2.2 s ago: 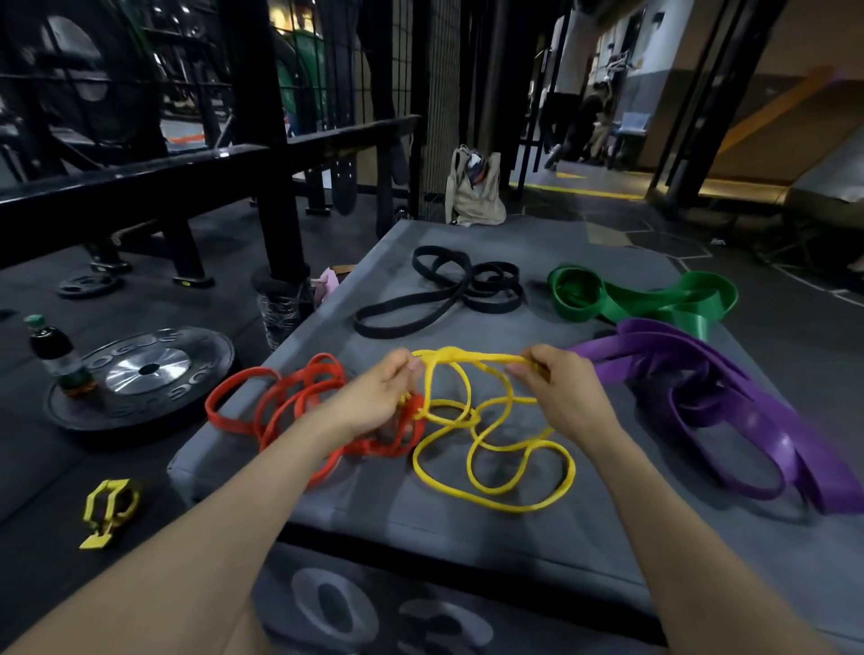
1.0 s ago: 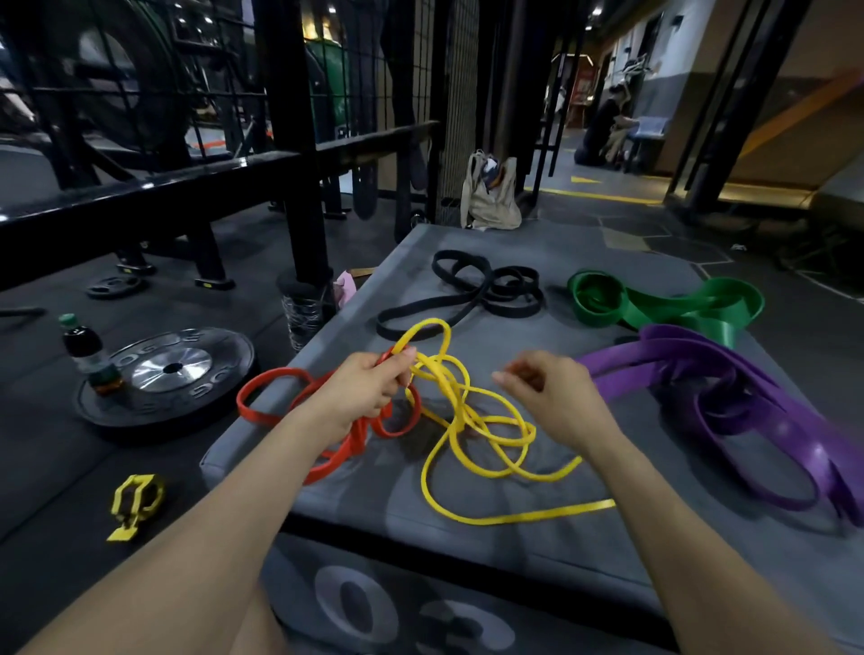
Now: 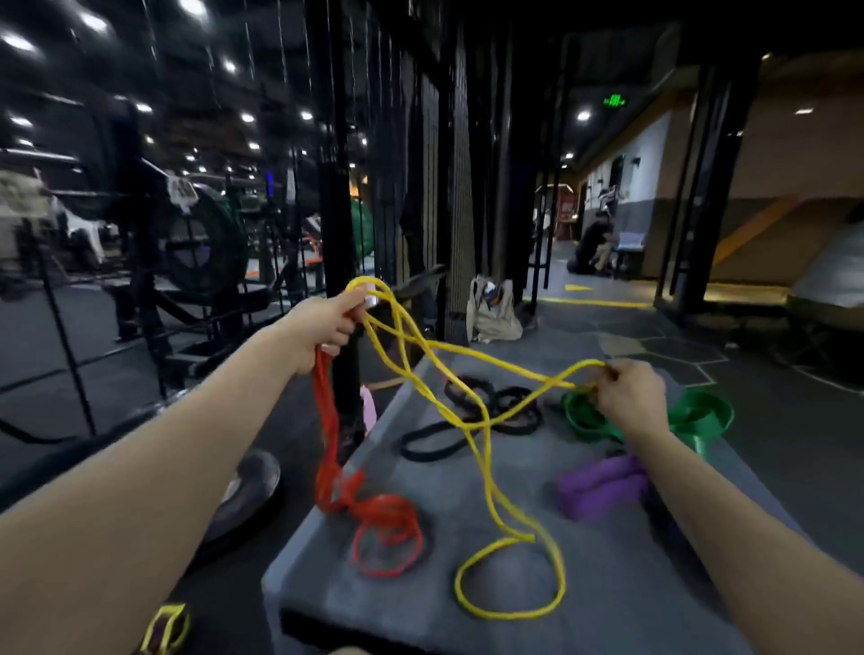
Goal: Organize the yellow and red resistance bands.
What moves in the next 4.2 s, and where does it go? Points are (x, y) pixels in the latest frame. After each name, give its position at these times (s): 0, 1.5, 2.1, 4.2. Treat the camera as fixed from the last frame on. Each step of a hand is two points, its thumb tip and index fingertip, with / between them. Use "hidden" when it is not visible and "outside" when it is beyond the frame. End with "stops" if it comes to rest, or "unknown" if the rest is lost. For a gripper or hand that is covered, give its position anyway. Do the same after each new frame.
yellow resistance band: (473, 419) (528, 377) (559, 402) (546, 404)
red resistance band: (354, 493) (406, 409) (389, 494) (486, 479)
left hand: (369, 284)/(362, 318) (501, 282)/(465, 285) (427, 280)/(434, 286) (544, 353)/(544, 368)
right hand: (602, 373)/(597, 384) (516, 269)/(514, 277) (649, 360)/(641, 363) (631, 363)/(636, 366)

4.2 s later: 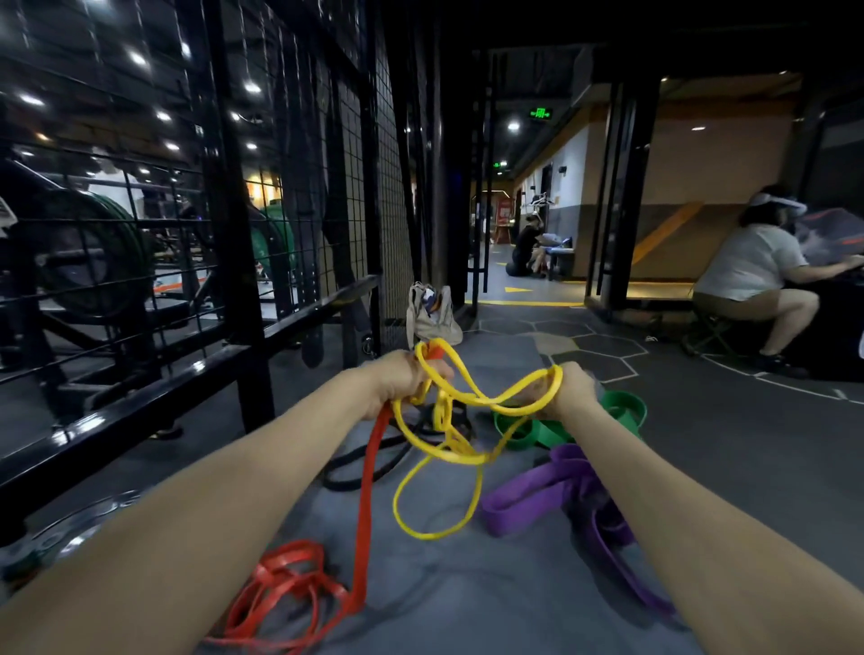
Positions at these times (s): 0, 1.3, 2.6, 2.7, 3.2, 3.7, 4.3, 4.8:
yellow resistance band: (456, 425) (467, 518) (478, 525) (473, 534) (505, 549) (461, 463) (473, 532) (482, 567)
red resistance band: (311, 574) (306, 602) (313, 585) (312, 586) (332, 561) stops
left hand: (451, 373)/(450, 390) (454, 512)/(434, 496) (371, 477)/(351, 478) (372, 501)/(351, 479) (502, 636)/(487, 561) (400, 415)/(402, 422) (353, 440)/(358, 444) (429, 592)/(442, 551)
right hand: (541, 375)/(543, 379) (520, 449)/(513, 445) (576, 495)/(587, 503) (563, 497)/(574, 505) (544, 503)/(550, 513) (551, 490)/(560, 491) (566, 501)/(568, 498) (513, 557)/(524, 517)

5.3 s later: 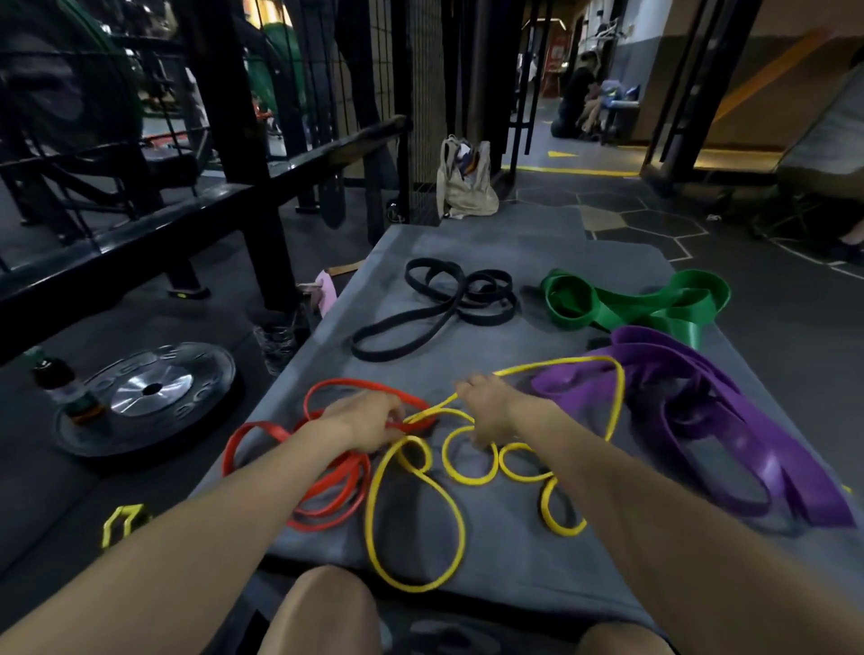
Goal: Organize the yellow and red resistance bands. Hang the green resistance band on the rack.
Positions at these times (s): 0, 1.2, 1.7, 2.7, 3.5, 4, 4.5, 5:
yellow resistance band: (466, 462) (557, 345) (587, 333) (489, 444) (489, 444) (489, 444) (489, 444) hidden
red resistance band: (324, 473) (328, 501) (239, 511) (239, 511) (239, 511) (239, 511) (239, 511) hidden
green resistance band: (635, 303) (635, 303) (635, 303) (635, 303) (645, 304) (628, 307) (714, 175) outside
left hand: (406, 432)/(406, 419) (479, 365)/(427, 280) (606, 237)/(625, 237) (481, 444)/(468, 398) (607, 322)/(604, 298) (596, 312)/(585, 317) (668, 92)/(653, 103) outside
right hand: (468, 436)/(461, 387) (583, 191)/(577, 210) (660, 168)/(655, 181) (589, 440)/(581, 398) (700, 320)/(701, 314) (652, 315)/(660, 331) (801, 58)/(813, 71) outside

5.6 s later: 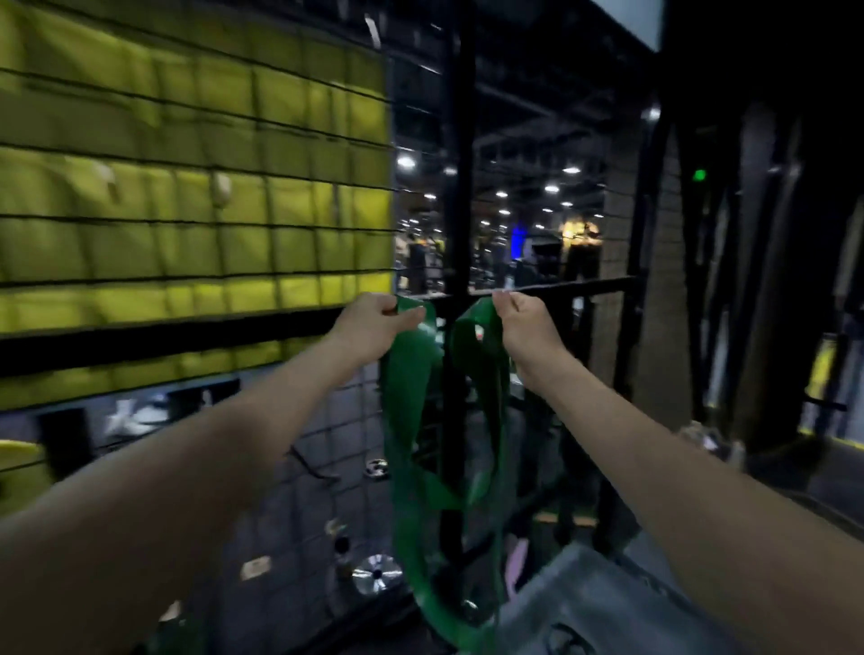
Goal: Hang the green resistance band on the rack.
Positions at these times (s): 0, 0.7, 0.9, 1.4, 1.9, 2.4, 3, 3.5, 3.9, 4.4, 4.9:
green resistance band: (432, 452) outside outside outside outside outside outside outside outside outside outside
left hand: (440, 305)/(408, 329) (17, 301)/(22, 307) outside outside outside outside outside outside outside outside outside
right hand: (492, 289)/(476, 317) (50, 381)/(30, 395) outside outside outside outside outside outside outside outside outside

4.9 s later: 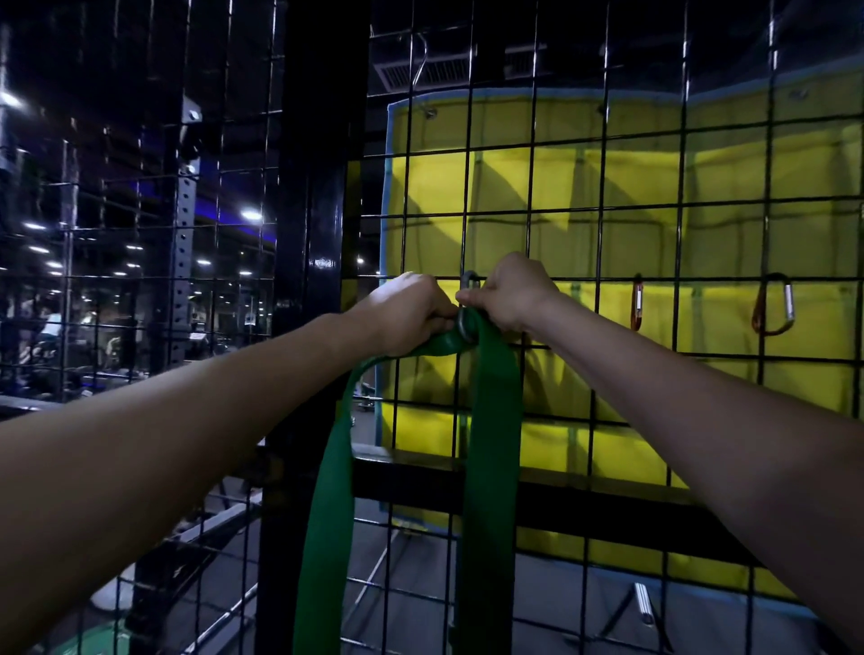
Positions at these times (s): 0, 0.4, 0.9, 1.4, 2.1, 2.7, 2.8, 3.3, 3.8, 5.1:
green resistance band: (483, 473) (457, 468) (448, 467) (460, 460) (479, 479) (472, 481) (472, 480) (480, 488) (474, 490) (491, 611)
gray metal carabiner: (468, 305) (469, 286) (470, 282) (469, 284) (466, 305) (466, 307) (467, 307) (473, 304) (472, 296) (467, 302)
left hand: (452, 318)/(438, 331) (443, 323)/(435, 341) (452, 286)/(455, 307) (449, 294)/(448, 280) (454, 297)/(454, 303) (455, 300)/(460, 305) (456, 306)/(461, 313) (457, 324)/(466, 329) (459, 308)/(466, 322) (463, 398)/(465, 343)
right hand: (455, 292)/(491, 305) (452, 285)/(491, 300) (452, 283)/(481, 293) (456, 288)/(478, 303) (453, 288)/(483, 310) (456, 287)/(482, 308) (457, 287)/(485, 310) (466, 283)/(471, 317) (461, 329)/(488, 331) (506, 426)/(515, 359)

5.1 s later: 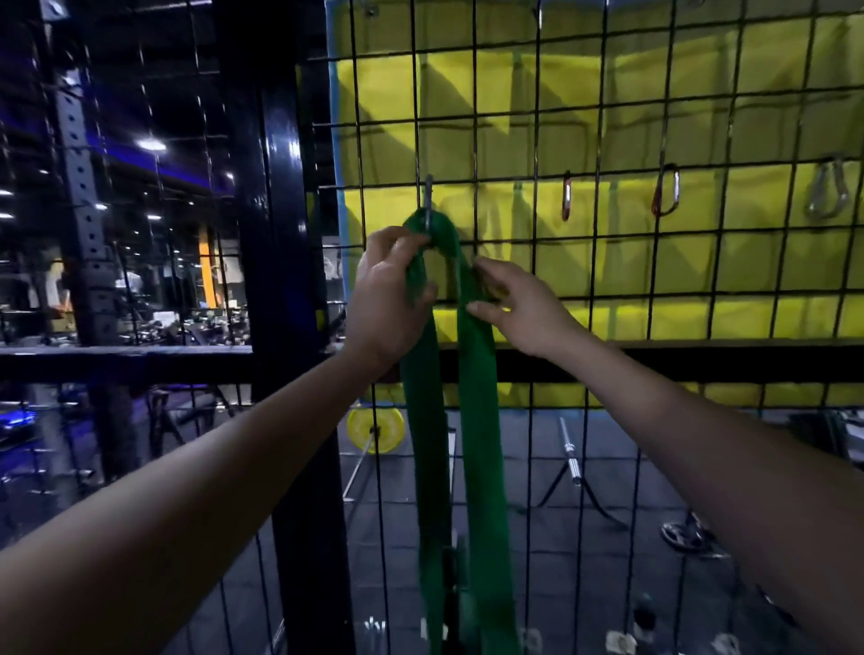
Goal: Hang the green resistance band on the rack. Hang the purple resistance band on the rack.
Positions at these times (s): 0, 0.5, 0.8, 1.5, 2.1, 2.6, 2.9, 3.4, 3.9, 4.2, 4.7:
green resistance band: (466, 432) (604, 263) stops
purple resistance band: hidden hidden hidden hidden hidden hidden hidden hidden hidden outside (574, 274)
left hand: (431, 284)/(429, 237) (750, 583)/(716, 538) outside outside outside unknown
right hand: (467, 305)/(470, 252) (771, 566)/(744, 517) outside outside unknown

